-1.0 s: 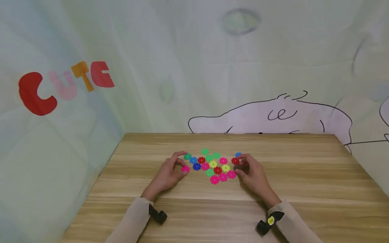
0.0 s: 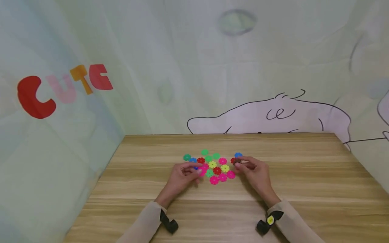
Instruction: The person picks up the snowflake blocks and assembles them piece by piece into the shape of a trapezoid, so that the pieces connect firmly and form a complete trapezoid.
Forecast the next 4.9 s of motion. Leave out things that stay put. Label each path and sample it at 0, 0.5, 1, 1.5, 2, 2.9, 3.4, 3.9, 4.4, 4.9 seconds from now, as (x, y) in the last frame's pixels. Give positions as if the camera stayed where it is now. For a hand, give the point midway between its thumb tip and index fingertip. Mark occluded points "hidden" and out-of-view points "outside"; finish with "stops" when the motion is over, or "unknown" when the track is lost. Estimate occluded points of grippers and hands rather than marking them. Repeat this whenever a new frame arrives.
pink snowflake block: (202, 171) (216, 170) stops
brown snowflake block: (236, 161) (235, 163) (224, 170) stops
blue snowflake block: (238, 155) (238, 155) (238, 155) (238, 155) (238, 155) (238, 155) (237, 154) (238, 157) (244, 155) (237, 163)
left hand: (195, 168) (207, 166) (209, 168) stops
right hand: (228, 161) (226, 162) (219, 170) (218, 172) (216, 175) (232, 155) (231, 152) (231, 153) (232, 153) (228, 160)

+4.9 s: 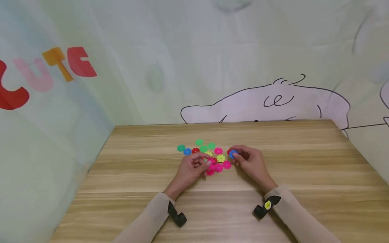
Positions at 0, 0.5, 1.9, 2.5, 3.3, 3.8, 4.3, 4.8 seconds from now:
pink snowflake block: (211, 163) (211, 164) (210, 170) (208, 172) (205, 174) stops
blue snowflake block: (233, 155) (229, 159) (221, 162) (219, 162) stops
right hand: (224, 152) (220, 156) (213, 160) (211, 161) (217, 156) (225, 149) (223, 150) (221, 152)

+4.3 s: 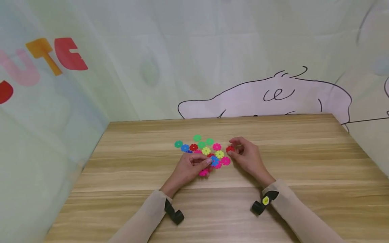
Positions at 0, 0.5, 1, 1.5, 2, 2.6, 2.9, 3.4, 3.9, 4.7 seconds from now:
red snowflake block: (230, 149) (229, 150) (232, 152) (225, 152) (224, 157) (222, 160) (222, 161) (218, 159) stops
right hand: (221, 147) (219, 148) (221, 149) (216, 152) (214, 156) (213, 160) (213, 161) (214, 152) stops

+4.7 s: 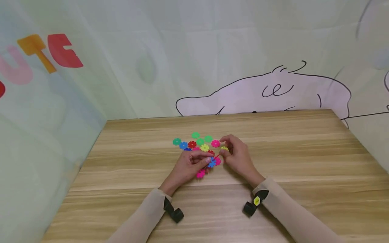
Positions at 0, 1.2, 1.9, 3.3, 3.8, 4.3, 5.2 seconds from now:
pink snowflake block: (201, 174) (200, 175) (199, 175) (204, 186) (202, 184) (193, 181) (194, 184)
brown snowflake block: hidden hidden hidden (206, 178) (204, 178) (198, 174) (198, 177)
blue snowflake block: (211, 163) (212, 164) (210, 163) (208, 171) (206, 170) (201, 168) (202, 169)
red snowflake block: (216, 157) (216, 159) (214, 159) (210, 164) stops
yellow snowflake block: (224, 149) (220, 153) (218, 155) (212, 156) stops
pink snowflake block: hidden hidden hidden (228, 160) (229, 161) (225, 155) (219, 157)
right hand: (213, 146) (213, 152) (212, 153) (221, 156) (220, 159) (217, 155) (213, 158)

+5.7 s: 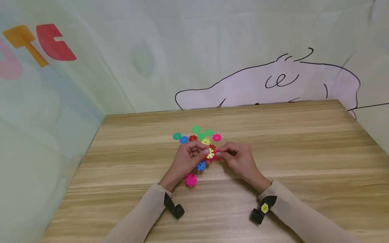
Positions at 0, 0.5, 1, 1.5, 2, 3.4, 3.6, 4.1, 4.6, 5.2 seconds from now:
pink snowflake block: (191, 180) (191, 180) (190, 179) (190, 179) (190, 179) (191, 179) (191, 178) (189, 178) (189, 178) (184, 187)
brown snowflake block: (196, 173) (195, 172) (194, 172) (194, 172) (195, 172) (195, 171) (195, 171) (193, 171) (194, 171) (189, 180)
blue snowflake block: (201, 165) (200, 165) (199, 165) (198, 165) (199, 164) (198, 164) (198, 164) (197, 165) (198, 165) (193, 173)
red snowflake block: hidden hidden hidden hidden hidden (203, 158) (203, 158) (202, 159) (203, 159) (197, 167)
yellow snowflake block: (210, 153) (209, 152) (209, 153) (209, 153) (208, 152) (207, 151) (207, 151) (207, 152) (207, 153) (202, 162)
pink snowflake block: (218, 157) (218, 157) (218, 155) (221, 155) (223, 152) (223, 150) (223, 150) (221, 151) (221, 151) (214, 155)
right hand: (209, 153) (210, 150) (209, 154) (210, 153) (212, 150) (216, 149) (215, 149) (213, 150) (213, 150) (210, 154)

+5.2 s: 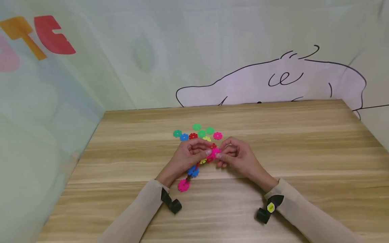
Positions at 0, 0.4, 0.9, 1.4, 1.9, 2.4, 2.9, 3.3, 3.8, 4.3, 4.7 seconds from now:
pink snowflake block: (218, 136) (218, 136) (218, 136) (218, 135) (220, 137) (223, 139) (224, 144) (223, 147) (220, 148) stops
right hand: (211, 153) (210, 147) (213, 136) (209, 134) (209, 136) (213, 137) (215, 144) (214, 148) (212, 150) stops

